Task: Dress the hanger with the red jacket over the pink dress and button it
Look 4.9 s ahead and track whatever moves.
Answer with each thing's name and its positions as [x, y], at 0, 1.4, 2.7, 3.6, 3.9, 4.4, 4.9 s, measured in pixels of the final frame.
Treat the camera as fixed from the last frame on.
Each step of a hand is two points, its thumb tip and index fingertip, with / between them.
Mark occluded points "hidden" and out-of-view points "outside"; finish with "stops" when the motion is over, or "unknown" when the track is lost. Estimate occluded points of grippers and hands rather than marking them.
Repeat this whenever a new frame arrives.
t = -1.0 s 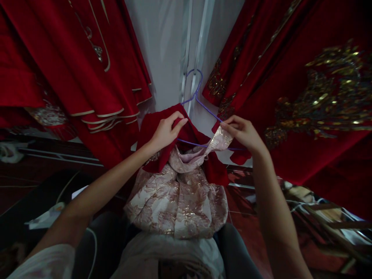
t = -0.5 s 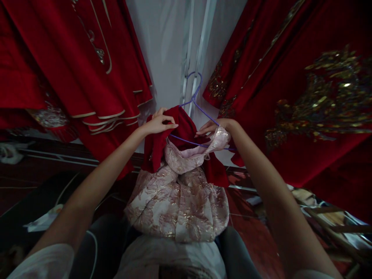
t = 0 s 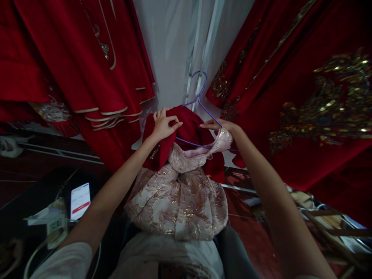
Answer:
small red jacket with flower buttons: [183, 130] [191, 128] [189, 133] [187, 134] stops
left hand: [182, 123]/[177, 123] [185, 128]/[180, 127] [190, 140]/[183, 134] [189, 143]/[189, 138] [189, 143]/[189, 140] stops
right hand: [205, 127]/[208, 125] [211, 144]/[207, 143] [197, 144]/[196, 138] [194, 140]/[192, 136] [192, 140]/[192, 136] stops

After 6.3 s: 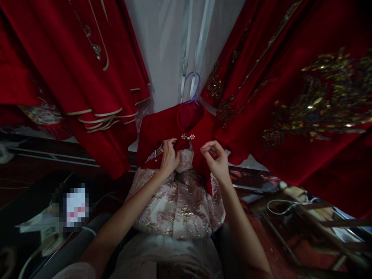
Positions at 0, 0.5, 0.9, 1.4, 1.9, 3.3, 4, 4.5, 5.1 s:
left hand: [177, 152]/[178, 140] [181, 158]/[187, 153] [167, 148]/[169, 140] [166, 146]/[165, 143] [168, 147]/[168, 146] [164, 148]/[163, 145] [174, 168]/[173, 163] [182, 164]/[184, 156] [179, 163]/[181, 158]
right hand: [203, 148]/[204, 149] [186, 173]/[187, 161] [189, 174]/[189, 160] [182, 163]/[184, 155] [178, 157]/[181, 150] [169, 147]/[168, 146] [176, 175]/[175, 175] [186, 168]/[187, 162] [184, 168]/[187, 165]

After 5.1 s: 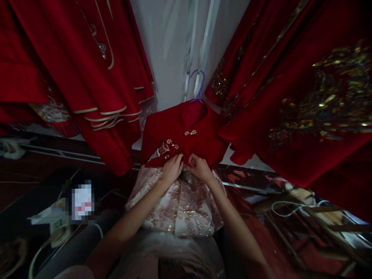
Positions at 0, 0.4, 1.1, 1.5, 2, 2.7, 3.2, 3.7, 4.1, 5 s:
left hand: [182, 162]/[184, 157] [182, 170]/[184, 164] [178, 165]/[179, 157] [181, 170]/[183, 152] [175, 158]/[181, 157] [177, 165]/[179, 162] [182, 165]/[183, 166] [184, 177]/[186, 176] [185, 168]/[187, 157] [168, 159]/[171, 154]
right hand: [187, 167]/[189, 164] [186, 174]/[191, 169] [187, 169]/[192, 165] [184, 169]/[189, 166] [182, 173]/[181, 164] [176, 178]/[179, 180] [187, 165]/[188, 159] [187, 172]/[185, 158] [189, 169]/[187, 155] [194, 158]/[194, 147]

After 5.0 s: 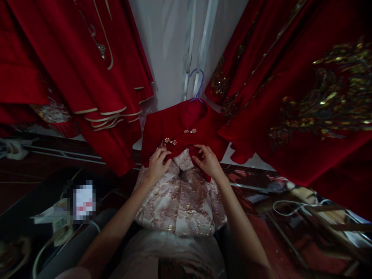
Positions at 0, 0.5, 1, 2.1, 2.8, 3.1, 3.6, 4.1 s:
left hand: [168, 159]/[171, 154] [159, 151]/[162, 155] [165, 162]/[166, 159] [167, 157]/[168, 157] [169, 160]/[168, 157] stops
right hand: [194, 158]/[194, 147] [189, 159]/[191, 153] [184, 165]/[185, 160] [170, 157]/[173, 157] [171, 157]/[171, 157] [171, 157]/[171, 157] [180, 160]/[178, 159] [173, 165]/[173, 158]

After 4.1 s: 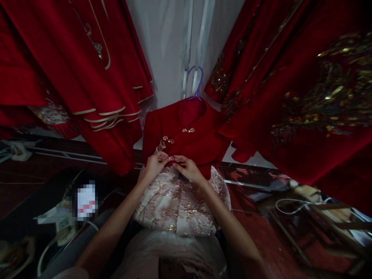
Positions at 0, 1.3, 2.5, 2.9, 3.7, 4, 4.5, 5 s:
small red jacket with flower buttons: [185, 140] [186, 140] [190, 144] [189, 144] [187, 147] [187, 121] [190, 117] [191, 122]
left hand: [171, 158]/[168, 157] [172, 143]/[172, 143] [188, 138]/[195, 133] [190, 137]/[191, 135] [183, 134]/[183, 134] unknown
right hand: [174, 164]/[173, 157] [183, 165]/[185, 162] [196, 180]/[198, 175] [193, 181]/[196, 175] [179, 130]/[185, 120] [191, 128]/[210, 123] [218, 116]/[221, 118] [218, 121]/[227, 127]

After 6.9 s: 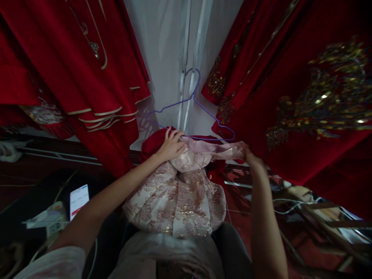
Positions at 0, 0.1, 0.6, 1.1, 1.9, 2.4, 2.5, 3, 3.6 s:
small red jacket with flower buttons: [157, 142] [157, 142] [157, 142] [157, 142] [157, 142] [157, 142] [157, 142] [157, 142] [154, 151]
left hand: [185, 147]/[185, 146] [185, 148]/[185, 147] [185, 150]/[184, 149] [188, 150]/[186, 151] [136, 124]/[139, 126] [141, 117]/[143, 122] [144, 115]/[145, 120] [147, 110]/[154, 110] [164, 137]/[162, 137]

